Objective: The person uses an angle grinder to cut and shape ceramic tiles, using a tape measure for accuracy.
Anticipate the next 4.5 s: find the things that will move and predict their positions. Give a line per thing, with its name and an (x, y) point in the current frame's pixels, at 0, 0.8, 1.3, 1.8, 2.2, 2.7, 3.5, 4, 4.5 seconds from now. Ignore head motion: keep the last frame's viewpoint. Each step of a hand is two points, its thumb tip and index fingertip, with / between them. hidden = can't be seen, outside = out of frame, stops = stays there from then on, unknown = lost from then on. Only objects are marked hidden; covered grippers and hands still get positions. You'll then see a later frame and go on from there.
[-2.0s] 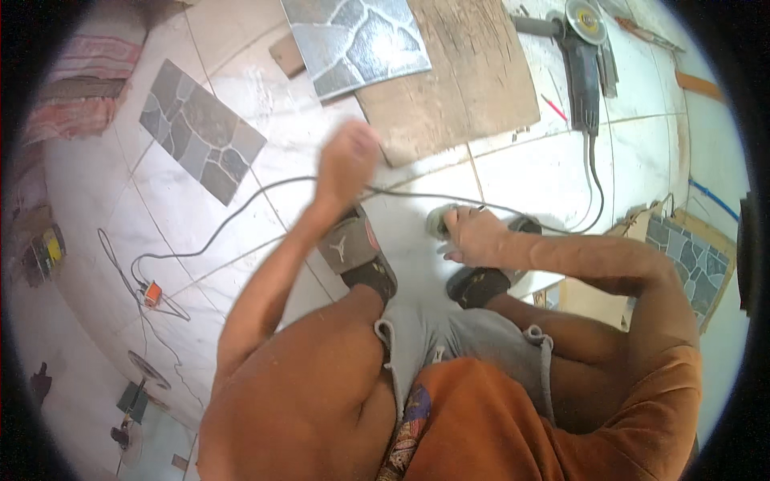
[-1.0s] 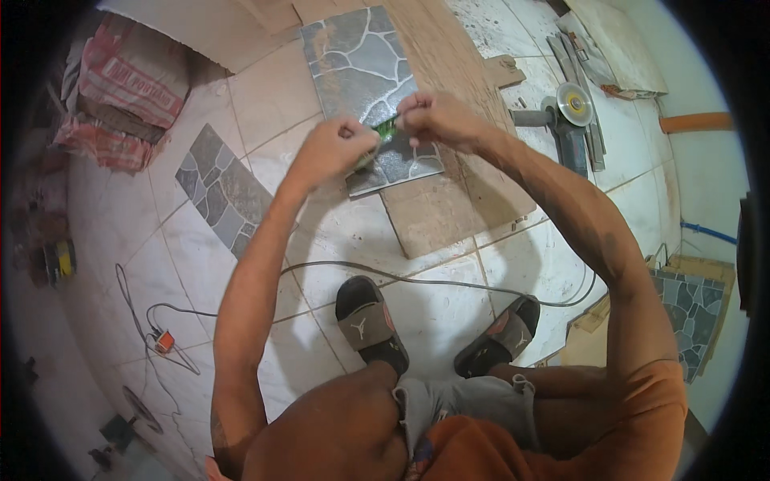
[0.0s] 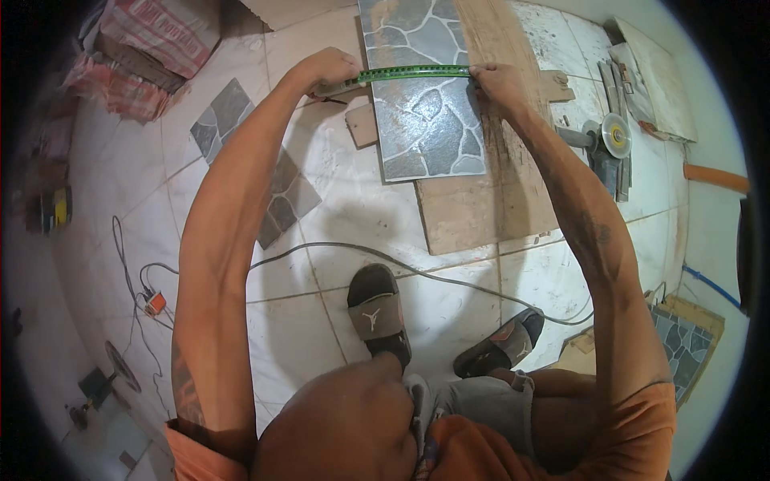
tape measure with green blade: (342, 88) (340, 86) (340, 86) (344, 95) (362, 187) (352, 190) (353, 184) (375, 229) (429, 283)
left hand: (353, 70)/(359, 72) (358, 72)/(366, 76) (365, 72)/(362, 79) (365, 75)/(357, 85) (387, 161)/(382, 164) (371, 170)/(369, 172) (374, 167)/(375, 170) (391, 219)/(390, 208) (426, 295)/(438, 252)
right hand: (471, 66)/(468, 72) (472, 65)/(474, 72) (472, 65)/(473, 73) (469, 65)/(469, 72) (479, 138)/(484, 147) (484, 159)/(487, 167) (485, 156)/(491, 168) (481, 191)/(481, 194) (441, 281)/(433, 269)

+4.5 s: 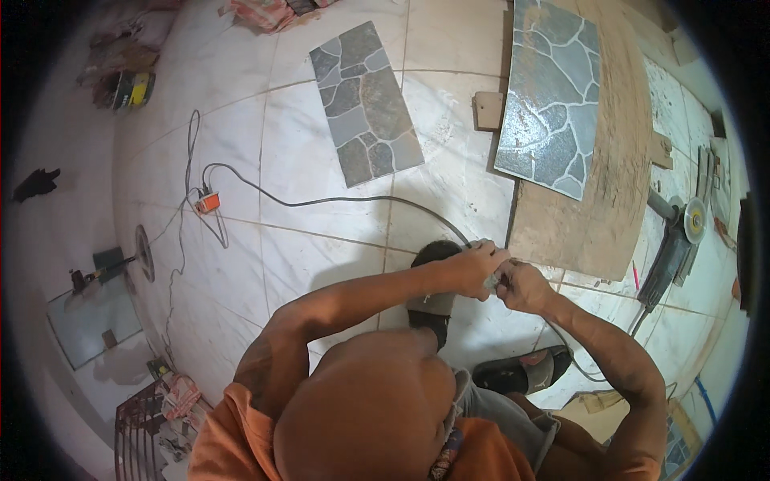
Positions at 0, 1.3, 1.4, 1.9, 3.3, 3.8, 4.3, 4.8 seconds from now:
grey stone-pattern tile with rusty patch: (551, 96) (551, 96) (551, 96) (551, 96) (539, 89) (535, 82) (534, 96) (587, 122)
grey stone-pattern tile: (365, 105) (371, 101) (365, 101) (365, 97) (634, 121) (622, 148) (604, 140) hidden
left hand: (482, 291)/(509, 255) (360, 158)/(357, 168) (357, 161)/(355, 170) (361, 157)/(356, 168) (509, 94)/(496, 107) (480, 70)/(479, 83) (465, 80)/(472, 96) (541, 107)/(542, 123)
right hand: (501, 283)/(498, 269) (449, 208)/(454, 191) (432, 178)/(439, 156) (421, 160)/(429, 149) (664, 174)/(646, 182) (645, 196)/(631, 205) (628, 175)/(622, 185) (612, 185)/(612, 197)

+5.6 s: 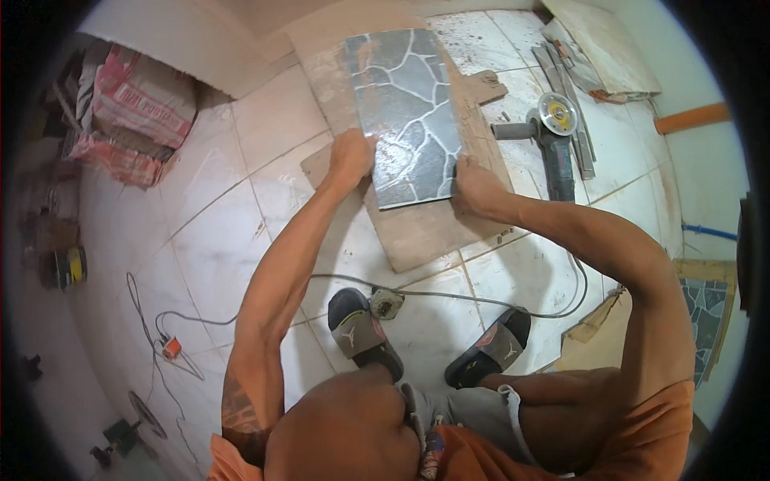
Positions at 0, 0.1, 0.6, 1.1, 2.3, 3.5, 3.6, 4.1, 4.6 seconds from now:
grey stone-pattern tile with rusty patch: (404, 114) (403, 114) (411, 113) (414, 124) (409, 118) (410, 114) (412, 113) (418, 113) (420, 113)
left hand: (379, 137)/(364, 146) (376, 141)/(361, 145) (395, 154)/(373, 137) (393, 206)/(378, 179) (379, 207)/(367, 189) (375, 112)/(365, 114) (373, 109)/(365, 113) (375, 109)/(367, 108) (368, 112)/(370, 105)
right hand: (465, 189)/(465, 158) (463, 187)/(464, 157) (463, 192)/(472, 163) (468, 192)/(474, 166) (456, 197)/(463, 178) (458, 120)/(463, 117) (460, 119)/(465, 117) stops

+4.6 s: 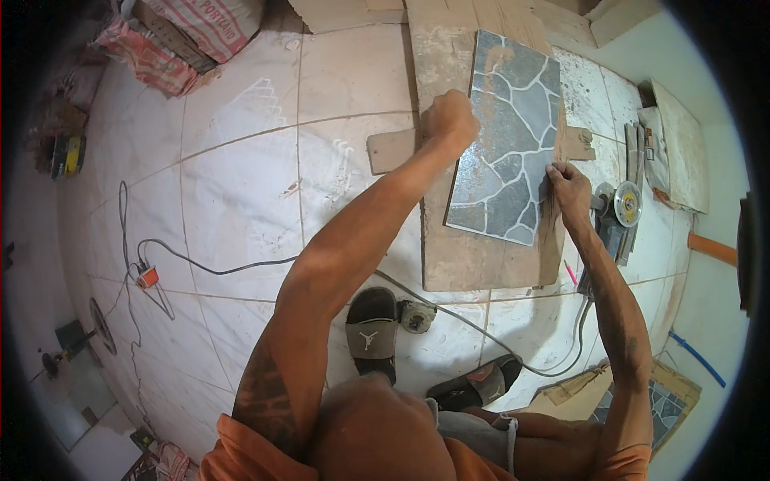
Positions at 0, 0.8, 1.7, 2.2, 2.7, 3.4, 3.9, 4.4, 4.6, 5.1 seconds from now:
grey stone-pattern tile with rusty patch: (509, 137) (510, 140) (516, 147) (515, 148) (527, 170) (531, 165) (535, 164) (533, 160) (534, 159) (551, 171)
left hand: (464, 114)/(467, 107) (463, 116)/(463, 112) (433, 130)/(427, 130) (437, 132)/(431, 133) (434, 202)/(427, 193) (431, 206)/(424, 198) (428, 202)/(422, 198) (429, 201)/(422, 199) (430, 198)/(422, 198) (449, 150)/(446, 158)
right hand: (551, 163)/(551, 165) (546, 164)/(545, 167) (531, 159)/(529, 158) (533, 154)/(532, 155) (528, 221)/(526, 220) (523, 233)/(519, 229) (518, 238)/(521, 227) (516, 237)/(518, 229) (516, 238)/(519, 232) (528, 242)/(529, 233)

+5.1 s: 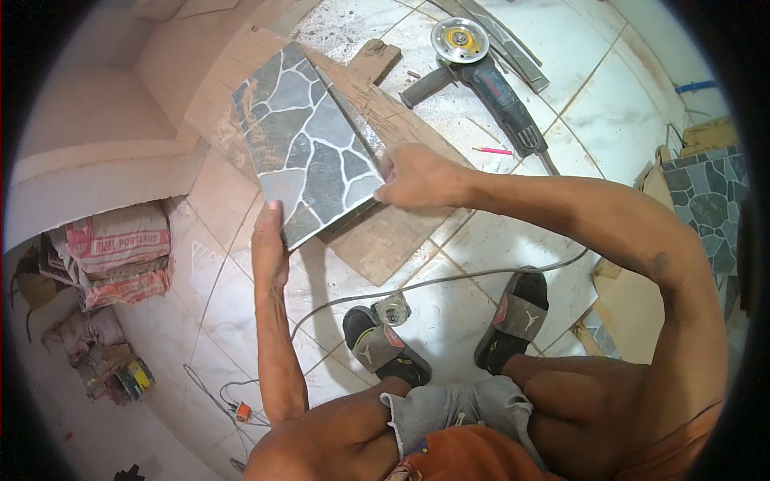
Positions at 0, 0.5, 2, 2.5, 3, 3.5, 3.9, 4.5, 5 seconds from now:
tape measure with green blade: (392, 310) (392, 310) (392, 310) (392, 310) (392, 310) (392, 310) (395, 310) (362, 270) (243, 187)
grey stone-pattern tile with rusty patch: (306, 144) (259, 168) (215, 295) (223, 279) (228, 271) (228, 267) (222, 272) stops
grey stone-pattern tile: (365, 135) (365, 135) (365, 135) (365, 135) (317, 136) (320, 133) (321, 138) (327, 135) (327, 135)
left hand: (275, 199)/(293, 196) (241, 211)/(257, 203) (240, 307)/(247, 300) (247, 302)/(254, 294) (252, 309)/(249, 311) (252, 298)/(241, 301) (405, 319)/(399, 300) (379, 281)/(358, 250) (242, 163)/(250, 161)
right hand: (388, 189)/(394, 176) (333, 213)/(334, 171) (337, 245)/(338, 236) (352, 231)/(357, 222) (388, 201)/(389, 178) (412, 182)/(412, 152) (423, 186)/(425, 165) (375, 251)/(377, 245) (318, 77)/(321, 82)

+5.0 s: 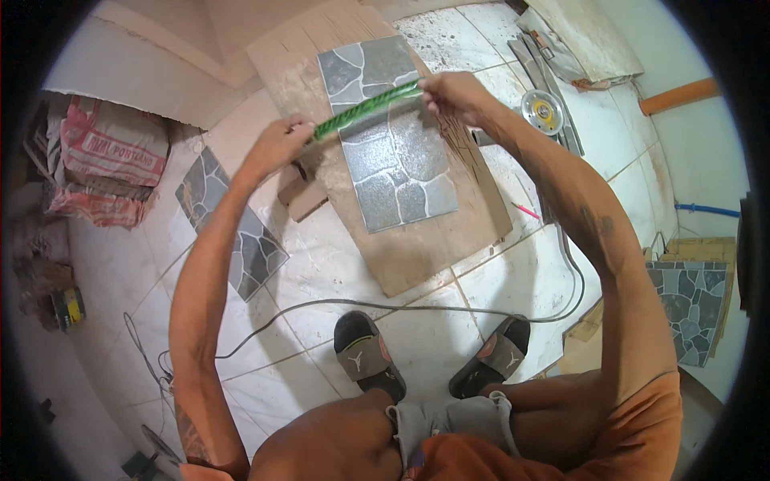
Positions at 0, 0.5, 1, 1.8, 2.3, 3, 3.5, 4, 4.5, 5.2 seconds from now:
tape measure with green blade: (295, 147) (295, 83) (298, 82) (298, 78) (299, 80) (298, 92) (343, 215) (338, 236) (339, 236) (366, 272)
left hand: (310, 121)/(311, 124) (309, 62)/(303, 71) (304, 63)/(299, 65) (300, 66)/(295, 62) (300, 66)/(295, 62) (302, 75)/(299, 73) (350, 197)/(348, 199) (346, 218)/(341, 216) (347, 218)/(341, 218) (375, 265)/(370, 263)
right hand: (419, 82)/(418, 88) (416, 36)/(421, 44) (408, 39)/(417, 48) (410, 40)/(414, 46) (409, 37)/(415, 47) (402, 39)/(409, 52) (466, 182)/(475, 192) (457, 195)/(467, 202) unknown

